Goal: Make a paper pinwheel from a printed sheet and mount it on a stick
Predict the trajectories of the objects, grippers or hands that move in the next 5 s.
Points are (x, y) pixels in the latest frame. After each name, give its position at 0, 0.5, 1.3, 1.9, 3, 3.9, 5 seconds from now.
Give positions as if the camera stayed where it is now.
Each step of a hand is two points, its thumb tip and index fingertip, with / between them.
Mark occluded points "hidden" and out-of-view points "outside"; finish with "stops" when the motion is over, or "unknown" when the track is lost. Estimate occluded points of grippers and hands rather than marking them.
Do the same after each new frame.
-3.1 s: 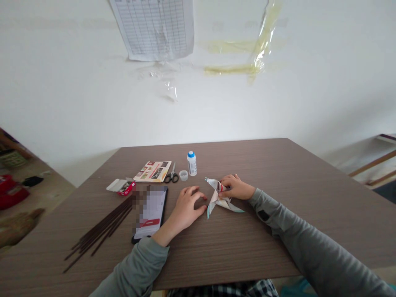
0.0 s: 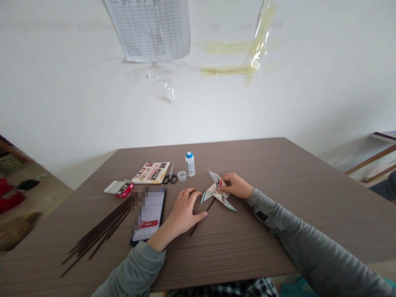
paper pinwheel on a brown stick: (217, 190) (217, 186) (218, 178) (217, 178) hidden (251, 160) (268, 158)
left hand: (204, 214)/(203, 197) (204, 214)/(203, 188) (199, 203)/(198, 186) (200, 204)/(199, 189) (201, 206)/(201, 192) stops

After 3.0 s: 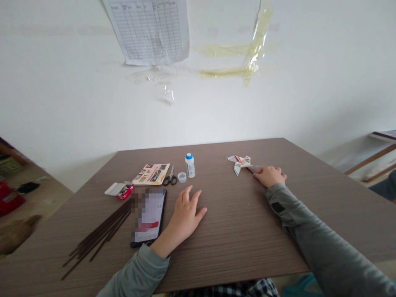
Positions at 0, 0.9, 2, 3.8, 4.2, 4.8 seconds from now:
paper pinwheel on a brown stick: hidden (250, 161) (266, 159) (271, 160) stops
left hand: (201, 207)/(201, 193) (202, 209)/(201, 194) (201, 210)/(201, 196) (158, 186)/(159, 182) unknown

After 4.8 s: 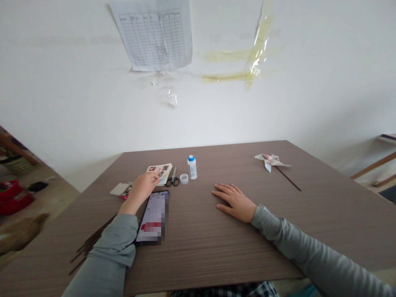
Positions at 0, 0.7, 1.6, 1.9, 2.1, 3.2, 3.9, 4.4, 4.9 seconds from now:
colorful printed square sheet: (157, 174) (178, 186) (189, 199) (193, 201) (201, 203) (209, 200) stops
left hand: (157, 178)/(160, 182) (177, 194)/(178, 201) (194, 206)/(198, 198) (199, 211)/(203, 200) (203, 212)/(208, 201) (206, 208)/(200, 193) (207, 207)/(209, 194) (208, 209)/(205, 193) (207, 209)/(210, 195)
right hand: (214, 207)/(208, 193) (214, 207)/(209, 193) (215, 207)/(208, 193) (215, 206)/(209, 193) (216, 204)/(210, 192) (215, 209)/(216, 184) (217, 206)/(207, 195) (215, 210)/(215, 186) (217, 210)/(215, 183)

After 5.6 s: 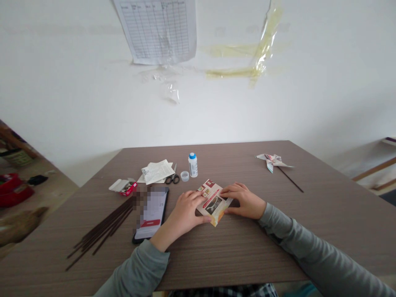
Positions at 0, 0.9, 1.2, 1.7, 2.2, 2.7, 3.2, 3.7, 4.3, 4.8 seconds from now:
left hand: (211, 219)/(209, 201) (205, 206)/(206, 203) (204, 204)/(204, 202) (196, 200)/(203, 192) (201, 203)/(208, 203) (199, 203)/(207, 202) (198, 203)/(206, 202) (198, 203)/(206, 202) (200, 203)/(206, 202) (204, 200)/(211, 194)
right hand: (220, 213)/(214, 198) (221, 212)/(216, 203) (224, 198)/(222, 203) (225, 194)/(221, 196) (224, 196)/(216, 194) (221, 197)/(217, 196) stops

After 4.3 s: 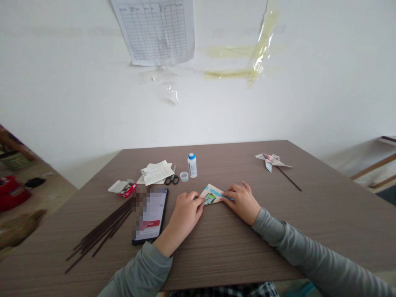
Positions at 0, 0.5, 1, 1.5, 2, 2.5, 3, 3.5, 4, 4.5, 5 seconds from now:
left hand: (199, 203)/(206, 203) (203, 200)/(210, 195) (207, 199)/(213, 193) (207, 199)/(213, 193) (208, 199)/(213, 192) (211, 200)/(214, 191) (213, 202)/(214, 192) (212, 204)/(214, 192) (212, 204)/(213, 193) (212, 204)/(215, 192) (210, 203)/(212, 191)
right hand: (222, 196)/(219, 197) (222, 197)/(219, 197) (222, 197)/(219, 198) (223, 197)/(221, 198) (222, 197)/(220, 198) (220, 198)/(221, 199) (218, 201)/(220, 195) (229, 200)/(224, 186) (240, 201)/(227, 187) (222, 199)/(215, 192) (220, 200)/(213, 191)

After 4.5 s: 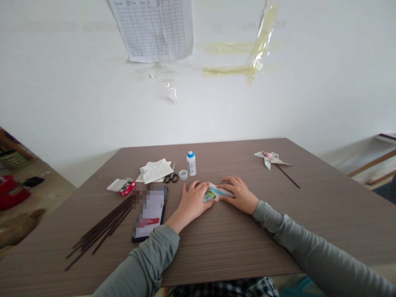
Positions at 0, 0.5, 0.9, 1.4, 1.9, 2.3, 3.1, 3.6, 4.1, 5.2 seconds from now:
left hand: (211, 200)/(214, 189) (209, 200)/(211, 188) (200, 201)/(205, 192) (190, 203)/(202, 196) (187, 201)/(199, 192) (204, 200)/(209, 191) (204, 201)/(209, 192) stops
right hand: (221, 195)/(214, 189) (219, 196)/(212, 188) (217, 197)/(210, 189) (217, 197)/(210, 188) (221, 195)/(214, 188) (222, 196)/(214, 192) (227, 196)/(219, 189) (239, 194)/(224, 189) (221, 198)/(220, 194) (226, 200)/(217, 192)

